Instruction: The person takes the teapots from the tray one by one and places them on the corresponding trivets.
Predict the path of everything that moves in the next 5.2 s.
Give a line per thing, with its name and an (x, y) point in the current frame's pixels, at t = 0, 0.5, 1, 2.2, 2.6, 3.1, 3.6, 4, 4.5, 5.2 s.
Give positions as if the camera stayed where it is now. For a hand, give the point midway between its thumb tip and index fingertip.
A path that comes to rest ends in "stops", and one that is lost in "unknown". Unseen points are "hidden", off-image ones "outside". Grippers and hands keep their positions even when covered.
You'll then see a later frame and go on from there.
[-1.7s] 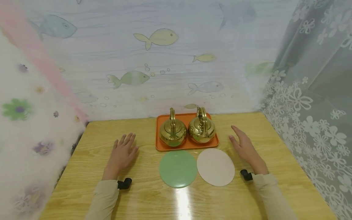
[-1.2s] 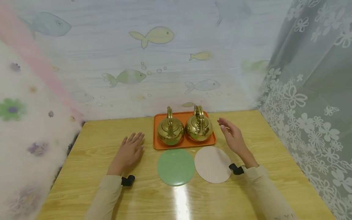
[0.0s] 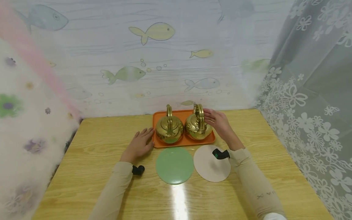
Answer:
gold teapot: (199, 126) (199, 126) (199, 126) (198, 125) (198, 126) (198, 126) (199, 126) (200, 127) (202, 128) (204, 134)
right hand: (205, 109) (203, 108) (199, 109) (197, 109) (198, 109) (199, 109) (201, 109) (203, 109) (205, 112) (207, 118)

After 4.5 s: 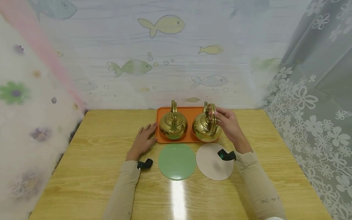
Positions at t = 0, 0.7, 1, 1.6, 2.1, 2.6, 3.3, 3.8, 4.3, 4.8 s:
gold teapot: (207, 126) (209, 132) (210, 137) (214, 145) (214, 149) (217, 154) stops
right hand: (211, 110) (212, 116) (214, 121) (218, 130) (219, 136) (222, 141) (224, 143) stops

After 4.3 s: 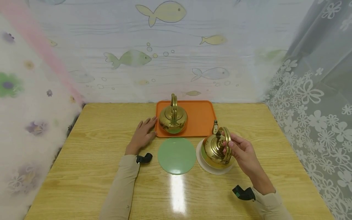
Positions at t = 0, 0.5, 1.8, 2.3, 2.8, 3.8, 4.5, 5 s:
right hand: (225, 138) (226, 139) (186, 138) (176, 122) (176, 110) (173, 104) stops

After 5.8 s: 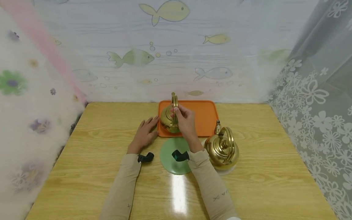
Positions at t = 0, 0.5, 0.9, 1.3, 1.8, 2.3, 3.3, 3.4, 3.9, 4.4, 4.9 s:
gold teapot: (172, 119) (172, 119) (171, 119) (170, 120) (171, 120) (171, 123) (171, 126) (171, 126) (171, 129) stops
right hand: (171, 106) (171, 106) (170, 105) (169, 106) (170, 106) (172, 107) (172, 112) (172, 113) (171, 116) stops

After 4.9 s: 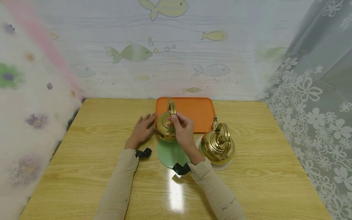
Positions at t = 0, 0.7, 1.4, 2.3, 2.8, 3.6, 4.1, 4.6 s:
gold teapot: (169, 126) (169, 130) (170, 135) (173, 141) (175, 142) stops
right hand: (169, 114) (169, 115) (171, 120) (174, 127) (174, 129) (177, 132) stops

